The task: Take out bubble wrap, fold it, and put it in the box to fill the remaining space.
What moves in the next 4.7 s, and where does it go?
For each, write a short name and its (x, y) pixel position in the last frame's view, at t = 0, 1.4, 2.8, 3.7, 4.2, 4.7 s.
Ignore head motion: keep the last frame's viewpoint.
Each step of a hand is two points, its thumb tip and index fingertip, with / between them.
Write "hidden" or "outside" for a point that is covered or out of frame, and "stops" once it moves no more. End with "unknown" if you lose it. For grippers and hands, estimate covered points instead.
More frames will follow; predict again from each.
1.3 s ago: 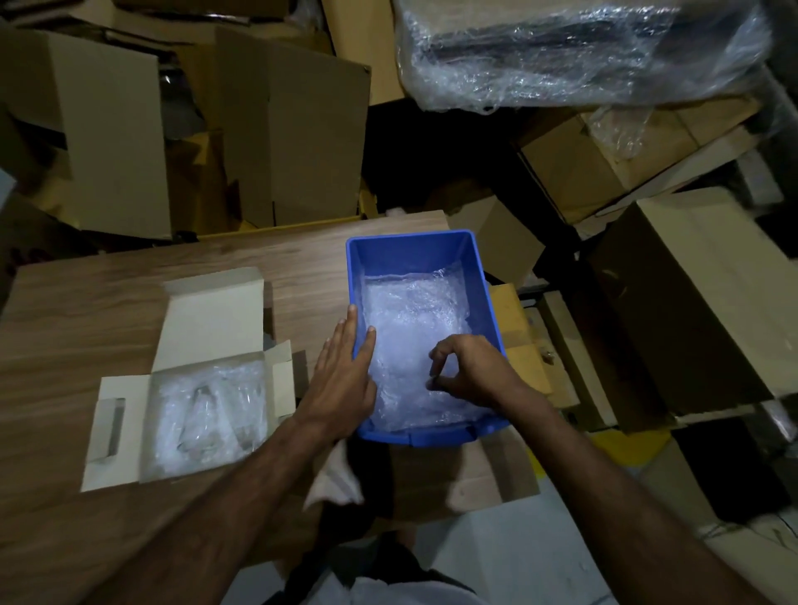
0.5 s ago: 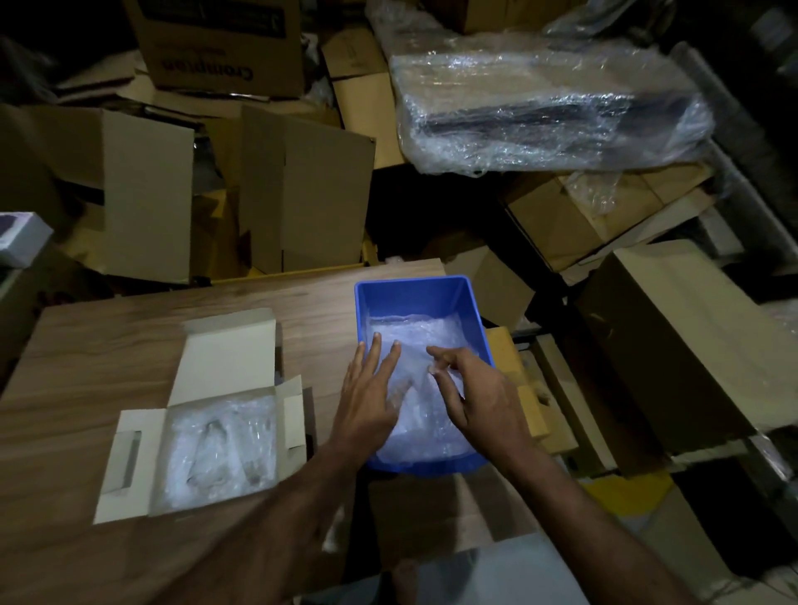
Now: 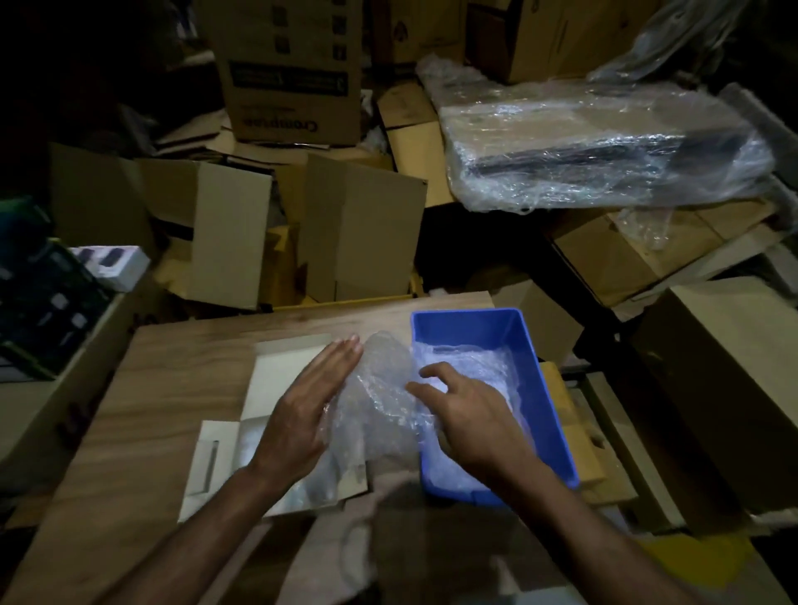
clear bubble wrap sheet: (378, 402) (277, 485) (273, 448) (270, 446) (279, 426) (292, 424)
left hand: (337, 386)/(355, 344) (191, 458)/(198, 457) (179, 483)/(197, 454) (209, 457)/(204, 454) (224, 439)/(247, 431) (243, 444)/(252, 439)
right hand: (447, 423)/(411, 385) (303, 460)/(308, 434) (307, 415)/(313, 407) (296, 435)/(314, 429) (298, 425)/(297, 424) (309, 423)/(313, 424)

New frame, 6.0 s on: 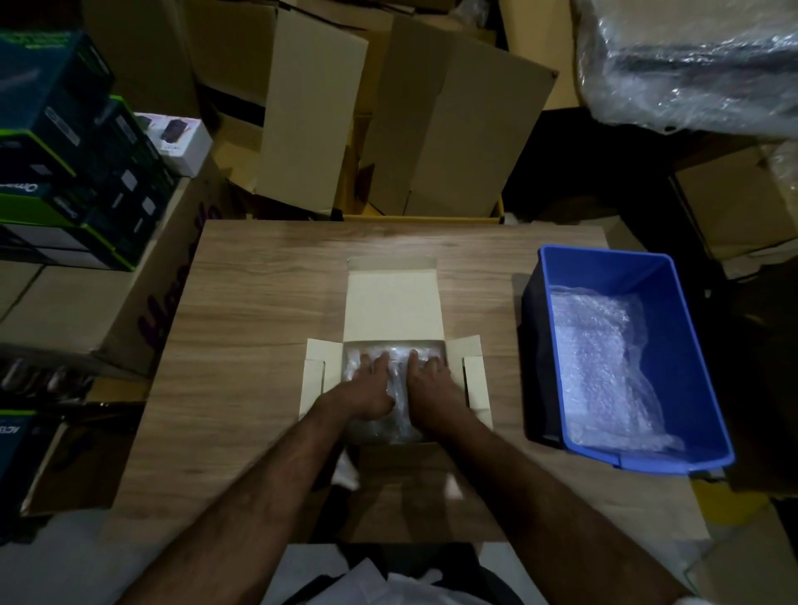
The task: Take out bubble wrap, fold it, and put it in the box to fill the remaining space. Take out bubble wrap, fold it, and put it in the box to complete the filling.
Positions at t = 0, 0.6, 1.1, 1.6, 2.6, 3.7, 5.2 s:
clear bubble wrap sheet: (601, 369) (601, 369) (601, 369) (601, 369) (621, 368) (534, 357) (424, 394)
left hand: (390, 401)/(381, 348) (464, 379)/(459, 335) (588, 379)/(575, 345) (573, 369)/(584, 331) (572, 384)/(595, 331) (481, 328)/(497, 317) (331, 361)/(344, 354)
right hand: (412, 396)/(419, 347) (505, 383)/(514, 330) (613, 446)/(610, 392) (632, 415)/(626, 417) (644, 378)/(644, 378) (618, 329)/(626, 310) (506, 364)/(491, 364)

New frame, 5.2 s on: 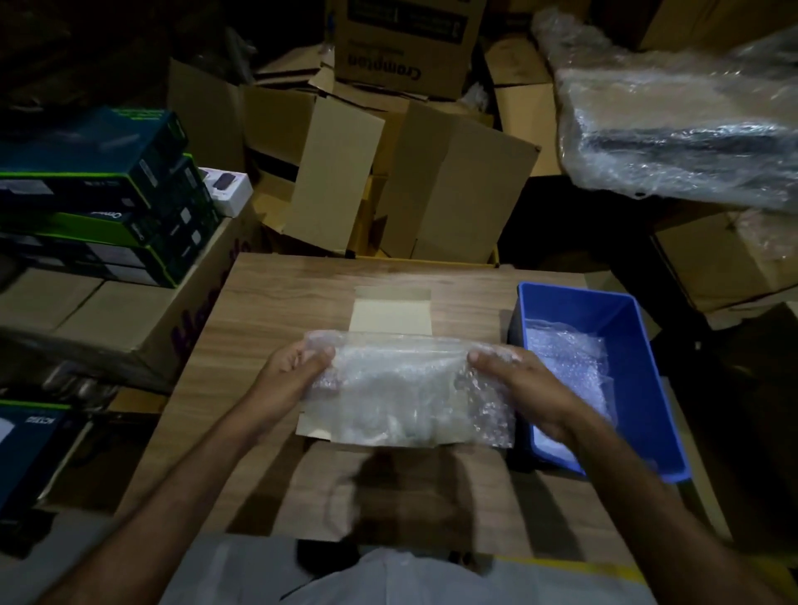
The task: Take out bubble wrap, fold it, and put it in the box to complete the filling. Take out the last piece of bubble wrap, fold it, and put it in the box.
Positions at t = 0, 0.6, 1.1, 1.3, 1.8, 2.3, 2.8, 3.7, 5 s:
clear bubble wrap sheet: (405, 389) (393, 395) (386, 394) (381, 413) (382, 430) (385, 433) (385, 426) (382, 426) (411, 427)
clear bubble wrap sheet: (571, 380) (571, 380) (571, 380) (571, 380) (571, 380) (571, 380) (571, 380) (571, 380) (593, 388)
left hand: (330, 350)/(341, 348) (345, 407)/(343, 372) (329, 396)/(343, 404) (333, 387)/(350, 408) (334, 431)/(346, 423) (357, 420)/(354, 422) (356, 436)/(373, 376) (366, 406)/(380, 364) (543, 379)/(539, 346)
right hand: (470, 360)/(461, 363) (443, 408)/(447, 380) (453, 387)/(436, 393) (431, 392)/(427, 406) (427, 423)/(419, 423) (425, 425)/(413, 421) (415, 427)/(408, 371) (399, 431)/(403, 360) (595, 408)/(601, 420)

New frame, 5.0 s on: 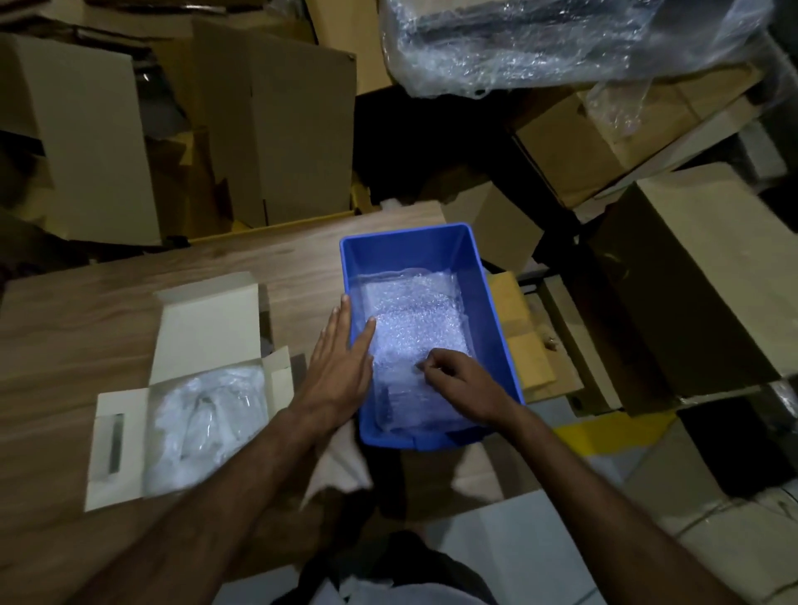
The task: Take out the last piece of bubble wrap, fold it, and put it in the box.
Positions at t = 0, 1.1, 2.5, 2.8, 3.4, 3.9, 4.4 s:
clear bubble wrap sheet: (418, 352) (364, 351) (160, 451) (130, 459) (140, 445) (151, 441) (142, 447)
left hand: (369, 354)/(367, 313) (309, 342)/(344, 305) (70, 426)/(56, 386) (74, 498)/(93, 419) (35, 388)/(46, 369) (113, 440)/(109, 427) (81, 459)/(106, 454)
right hand: (424, 372)/(432, 384) (406, 384)/(386, 326) (176, 440)/(180, 375) (176, 421)/(190, 405) (174, 429)/(208, 337) (192, 423)/(199, 408) (211, 415)/(182, 429)

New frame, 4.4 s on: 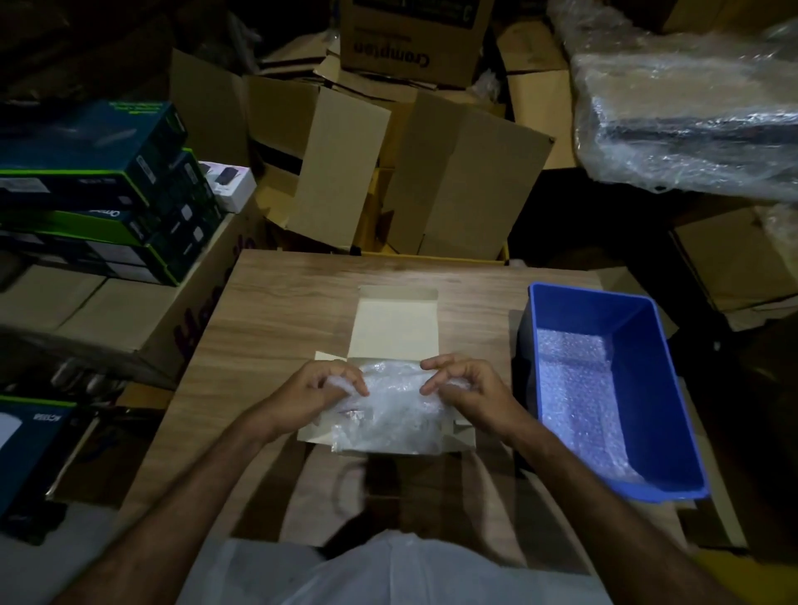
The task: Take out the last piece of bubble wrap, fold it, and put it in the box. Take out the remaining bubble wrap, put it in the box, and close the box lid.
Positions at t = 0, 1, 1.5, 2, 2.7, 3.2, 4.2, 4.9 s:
clear bubble wrap sheet: (393, 399) (391, 371) (395, 368) (392, 376) (393, 377) (411, 371) stops
left hand: (348, 393)/(364, 395) (346, 381)/(360, 375) (358, 382)/(371, 362) (359, 442)/(387, 366) (362, 423)/(384, 363) (433, 395)/(430, 354) (550, 397)/(549, 361) (590, 376)/(604, 356)
right hand: (441, 392)/(425, 395) (422, 379)/(416, 362) (425, 398)/(417, 393) (424, 435)/(408, 360) (411, 436)/(405, 362) (471, 396)/(480, 355) (578, 427)/(577, 429) (629, 393)/(630, 377)

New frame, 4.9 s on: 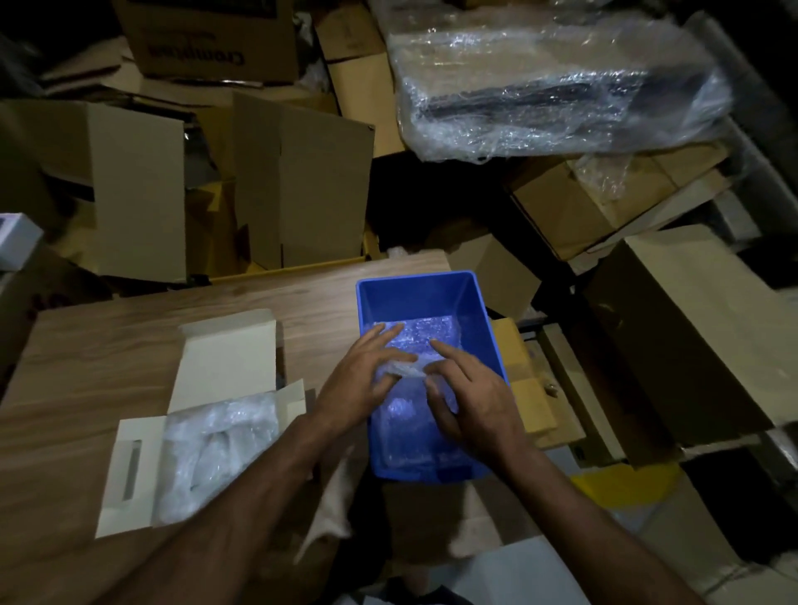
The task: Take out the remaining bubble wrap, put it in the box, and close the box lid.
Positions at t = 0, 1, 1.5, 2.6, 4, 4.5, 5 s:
clear bubble wrap sheet: (409, 387) (174, 460) (130, 462) (191, 461) (219, 456) stops
left hand: (403, 370)/(414, 346) (156, 441)/(145, 382) (90, 483)/(99, 433) (163, 489)/(164, 420) (190, 517)/(194, 446) (188, 484)/(207, 417) (199, 488)/(202, 416)
right hand: (427, 382)/(428, 365) (223, 425)/(225, 359) (152, 434)/(175, 430) (216, 477)/(229, 408) (233, 478)/(232, 414) (250, 476)/(232, 419) (253, 489)/(230, 419)

